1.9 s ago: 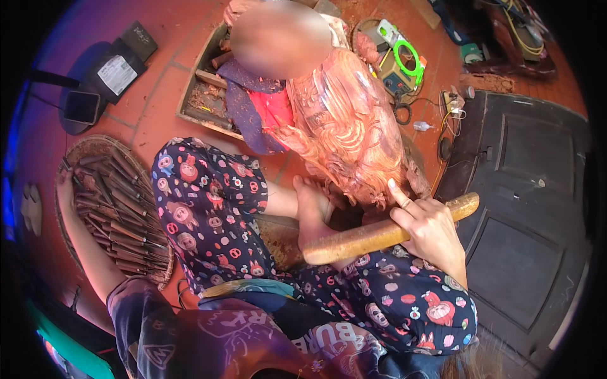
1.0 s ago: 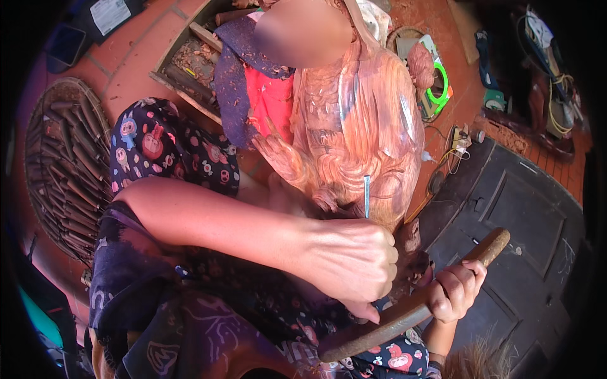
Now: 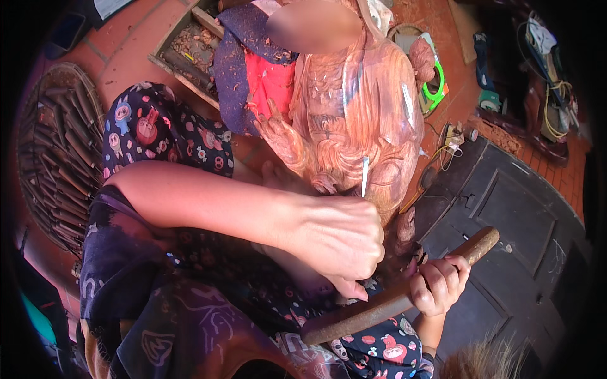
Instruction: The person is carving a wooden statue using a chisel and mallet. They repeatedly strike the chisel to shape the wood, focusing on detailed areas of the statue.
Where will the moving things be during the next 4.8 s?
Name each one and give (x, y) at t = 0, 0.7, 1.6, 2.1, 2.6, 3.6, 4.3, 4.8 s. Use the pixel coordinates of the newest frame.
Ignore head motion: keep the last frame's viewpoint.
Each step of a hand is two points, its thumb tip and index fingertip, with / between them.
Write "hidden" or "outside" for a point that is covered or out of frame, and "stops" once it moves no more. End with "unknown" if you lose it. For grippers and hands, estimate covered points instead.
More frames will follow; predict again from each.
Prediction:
long wooden mallet: (403, 296) (406, 294) (419, 291) stops
wood-handled steel chisel: (358, 220) (357, 218) (364, 217) (368, 214) (371, 214) (373, 205) (369, 211) (372, 211)
left hand: (348, 295)/(339, 260) (346, 284)/(339, 253) (363, 291)/(350, 254) (369, 290)/(356, 253) (373, 291)/(360, 251) (378, 283)/(365, 242) stops
right hand: (418, 260)/(414, 277) (420, 257)/(424, 277) (434, 248)/(444, 265) (436, 246)/(448, 264) (437, 245)/(450, 263) (436, 239)/(450, 255) (432, 238)/(449, 251) (427, 244)/(446, 254)

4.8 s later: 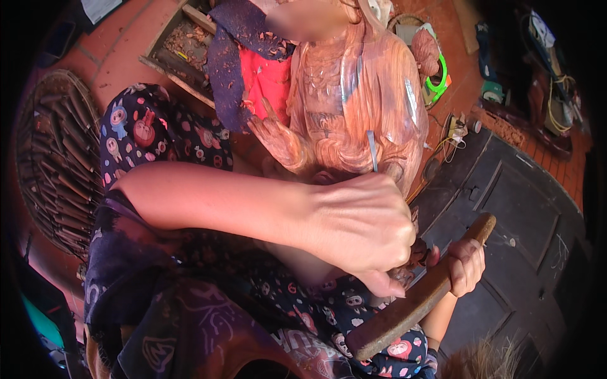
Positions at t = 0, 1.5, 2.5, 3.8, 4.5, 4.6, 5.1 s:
wood-handled steel chisel: (377, 211) (386, 191) (377, 213) (380, 206) (383, 203) (384, 201) (387, 198)
left hand: (379, 289)/(368, 249) (391, 278)/(376, 235) (380, 298)/(367, 253) (385, 293)/(372, 246) (394, 291)/(384, 243) (393, 289)/(383, 242) (398, 287)/(385, 238)
right hand: (432, 246)/(452, 257) (440, 238)/(456, 249) (432, 266)/(452, 262) (439, 241)/(457, 256) (441, 241)/(460, 253) stops

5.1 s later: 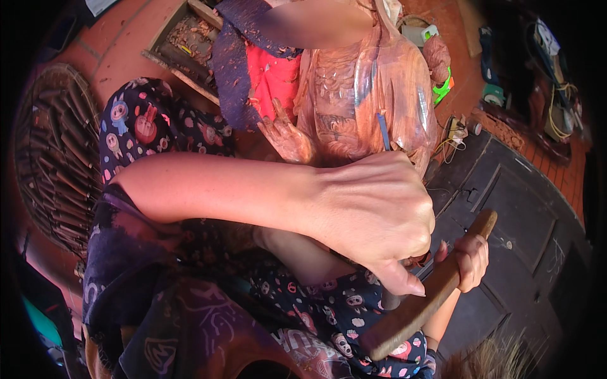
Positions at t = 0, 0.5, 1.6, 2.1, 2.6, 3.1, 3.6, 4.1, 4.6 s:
wood-handled steel chisel: (389, 199) (388, 193) (398, 204) (392, 198) (394, 203) (398, 194) (401, 194) (394, 189) (393, 183)
left hand: (399, 286)/(386, 238) (402, 285)/(388, 233) (418, 286)/(401, 242) (411, 274)/(386, 229) (410, 280)/(389, 235) (430, 280)/(414, 238) (425, 279)/(407, 230) (418, 275)/(404, 226) (404, 263)/(385, 216)
right hand: (442, 239)/(458, 252) (445, 236)/(462, 247) (437, 241)/(460, 248) (439, 229)/(457, 237) (440, 234)/(458, 242) (438, 238)/(461, 244) (439, 231)/(460, 239) stops

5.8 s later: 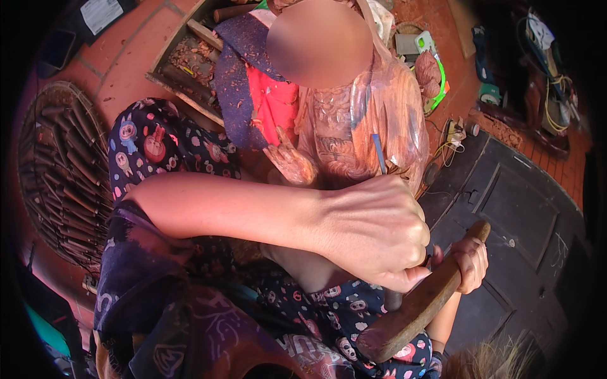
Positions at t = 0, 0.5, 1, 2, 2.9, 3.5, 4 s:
long wooden mallet: (431, 297) (430, 286) (426, 282) (422, 285) (420, 285) (417, 270) (407, 268)
wood-handled steel chisel: (388, 213) (386, 200) (378, 193) (374, 195) (366, 172) (336, 256) (335, 277)
left hand: (411, 271)/(386, 251) (408, 248)/(383, 233) (385, 244)/(372, 233) (382, 251)/(366, 235) (366, 226)/(359, 215) (356, 313)/(355, 286) (359, 318)/(361, 309)
right hand: (435, 243)/(456, 253) (437, 234)/(455, 247) (442, 234)/(458, 246) (435, 237)/(455, 250) (441, 236)/(455, 252) (390, 262)/(395, 268) (381, 261)/(382, 259)

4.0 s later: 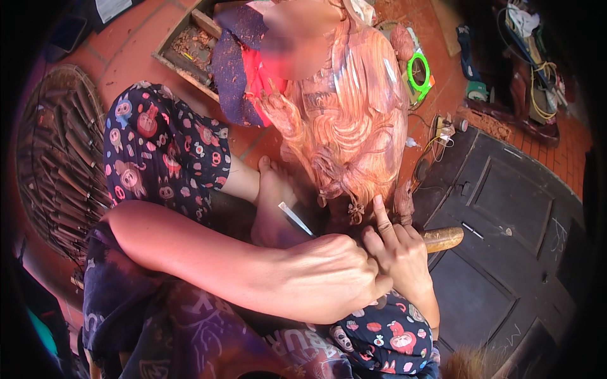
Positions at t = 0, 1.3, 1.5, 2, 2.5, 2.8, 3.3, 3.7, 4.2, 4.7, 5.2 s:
long wooden mallet: (403, 246) (364, 233) (360, 220) (364, 214) (366, 209) (368, 208) (368, 207) (370, 208) stops
wood-handled steel chisel: (328, 250) (96, 197) hidden hidden hidden hidden hidden hidden hidden hidden hidden
left hand: (358, 296)/(358, 284) (91, 199)/(84, 197) (81, 209)/(75, 214) (76, 159)/(72, 172) (67, 250)/(70, 254) (75, 243)/(78, 242) (80, 251)/(82, 252) (82, 232)/(85, 236) (180, 200)/(123, 175) (177, 200)/(122, 174) unknown
right hand: (375, 241)/(377, 238) (276, 182)/(265, 187) (261, 161)/(243, 173) (263, 162)/(245, 174) (260, 163)/(243, 174) (259, 163)/(241, 174) (259, 164)/(241, 174) (258, 163)/(239, 173) (256, 164)/(237, 173) stops

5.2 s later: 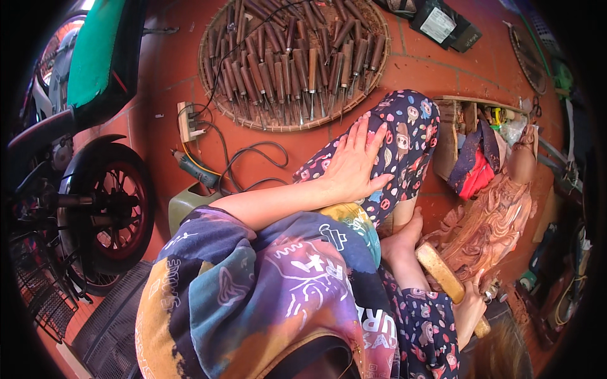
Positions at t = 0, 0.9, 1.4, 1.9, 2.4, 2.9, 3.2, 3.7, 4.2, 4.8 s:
long wooden mallet: (451, 287) (431, 292) (428, 293) (446, 294) (449, 285) stops
right hand: (417, 206)/(398, 198) (455, 278)/(444, 266) (464, 293)/(455, 281) (425, 216)/(408, 210) (419, 210)/(402, 205) (413, 208)/(398, 204) (412, 208)/(397, 204) (411, 208)/(398, 205) stops

